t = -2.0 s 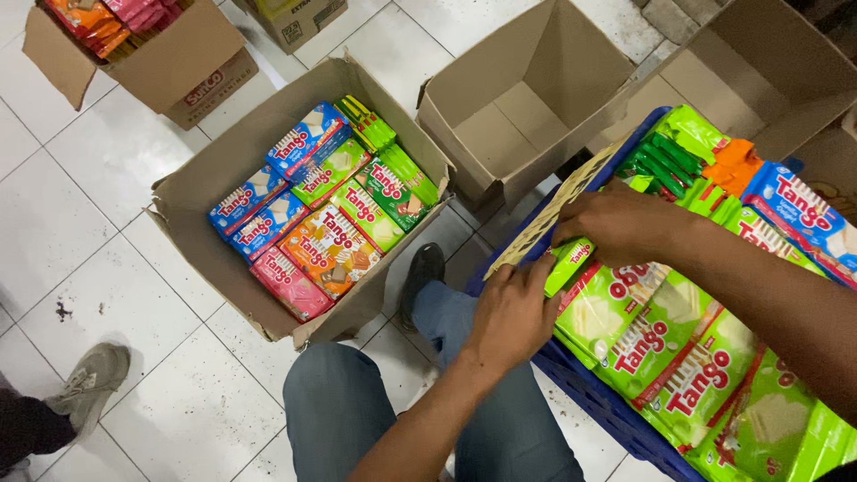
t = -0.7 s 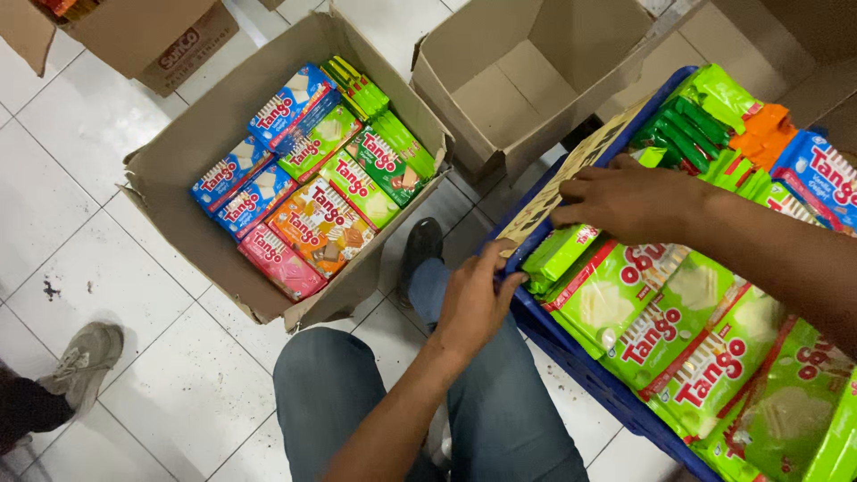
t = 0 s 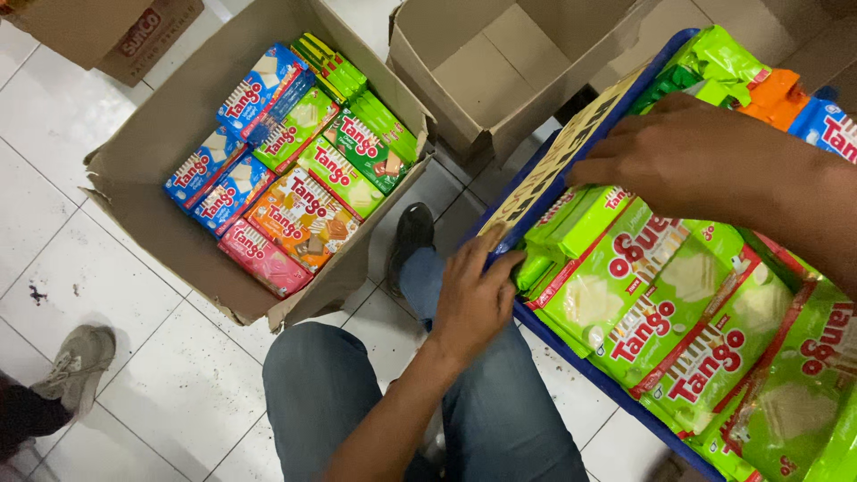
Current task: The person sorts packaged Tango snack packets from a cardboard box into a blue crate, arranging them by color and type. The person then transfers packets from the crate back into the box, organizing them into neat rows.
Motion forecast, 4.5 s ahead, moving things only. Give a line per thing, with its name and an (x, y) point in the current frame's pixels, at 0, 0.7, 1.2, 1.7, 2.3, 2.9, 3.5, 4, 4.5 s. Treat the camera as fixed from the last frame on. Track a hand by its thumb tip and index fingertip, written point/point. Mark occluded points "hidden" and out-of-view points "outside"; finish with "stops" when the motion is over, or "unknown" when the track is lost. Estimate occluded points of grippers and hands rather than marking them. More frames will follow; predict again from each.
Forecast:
pair of light green Tango wafer packets: (589, 220) (585, 121) (556, 214) (565, 216) (557, 233) (554, 242) (530, 237) (522, 222) (567, 248)
left hand: (506, 287)/(521, 260) (559, 269)/(535, 247) (551, 262)/(543, 207) (531, 277)/(523, 262) (526, 293)/(522, 279) (517, 299)/(519, 303) (463, 259)/(468, 259) (535, 279)/(445, 212) (566, 303)/(529, 253)
right hand: (636, 194)/(576, 186) (606, 176)/(596, 154) (622, 197)/(544, 198) (621, 185)/(560, 189) (593, 213)/(558, 212) (595, 222)/(543, 220) (536, 308)/(487, 215) (570, 234)/(525, 192) (614, 235)/(545, 225)

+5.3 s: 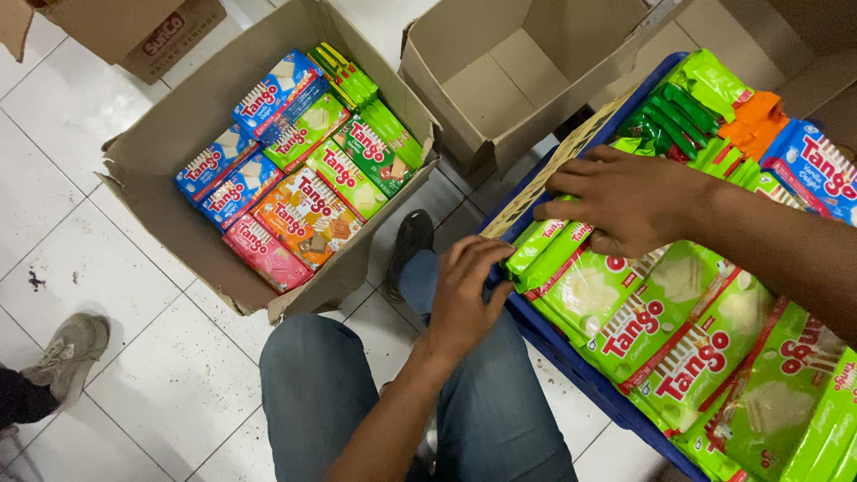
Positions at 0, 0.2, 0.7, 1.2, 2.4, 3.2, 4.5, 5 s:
pair of light green Tango wafer packets: (554, 242) (557, 240) (563, 237) (572, 213) (582, 187) (423, 167) (407, 184) (400, 186)
left hand: (515, 282)/(515, 251) (535, 308)/(519, 251) (549, 288)/(536, 235) (543, 276)/(558, 257) (534, 267)/(551, 244) (355, 240)/(324, 208) (341, 242)/(318, 216) (337, 249)/(312, 222)
right hand: (600, 243)/(542, 222) (563, 271)/(531, 226) (574, 270)/(539, 220) (624, 204)/(571, 197) (602, 312)/(590, 266) (607, 295)/(581, 236) (555, 234)/(585, 246) (556, 231)/(578, 239)

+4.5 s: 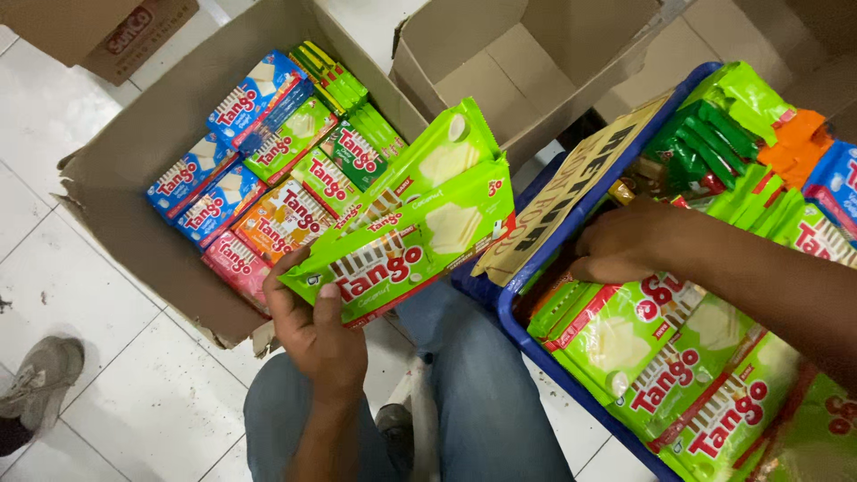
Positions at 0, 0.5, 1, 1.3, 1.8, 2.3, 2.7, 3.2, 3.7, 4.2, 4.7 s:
pair of light green Tango wafer packets: (406, 225) (397, 225) (589, 248) (641, 271) (615, 267) (598, 254) (595, 253) (592, 259) stops
left hand: (328, 295)/(301, 264) (324, 300)/(293, 270) (552, 362)/(537, 335) (602, 376)/(599, 349) (580, 347)/(572, 304) (539, 343)/(534, 284) (539, 346)/(533, 290) (544, 342)/(558, 324) (544, 343)/(564, 321) (571, 413)/(571, 347) (581, 400)/(590, 374)
right hand: (573, 272)/(605, 283) (573, 266)/(596, 271) (654, 249)/(580, 194) (683, 259)/(616, 205) (652, 247)/(603, 216) (589, 318)/(544, 279) (567, 339)/(532, 277) (623, 225)/(622, 187) (617, 226)/(624, 187) (634, 311)/(649, 222) (612, 305)/(654, 236)

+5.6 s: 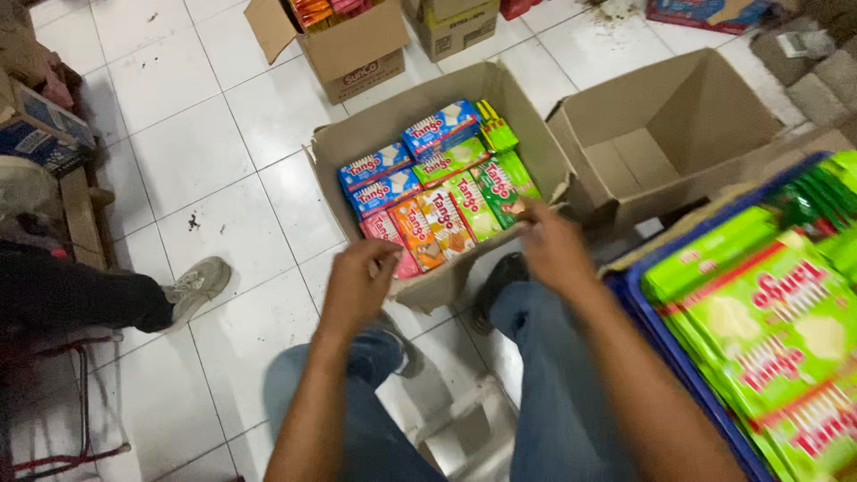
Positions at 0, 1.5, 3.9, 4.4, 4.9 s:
dark green Tango wafer packet: (499, 191) (499, 174) hidden hidden outside
stack of light green Tango wafer packets: (520, 177) (520, 177) (520, 177) (532, 179) (746, 276)
left hand: (396, 264)/(405, 258) (478, 207)/(460, 203) (481, 227)/(487, 227) (511, 198)/(513, 168) (762, 356)/(746, 263)
right hand: (523, 232)/(521, 203) (495, 187)/(514, 179) (520, 254)/(508, 250) (511, 299)/(516, 273) (735, 394)/outside

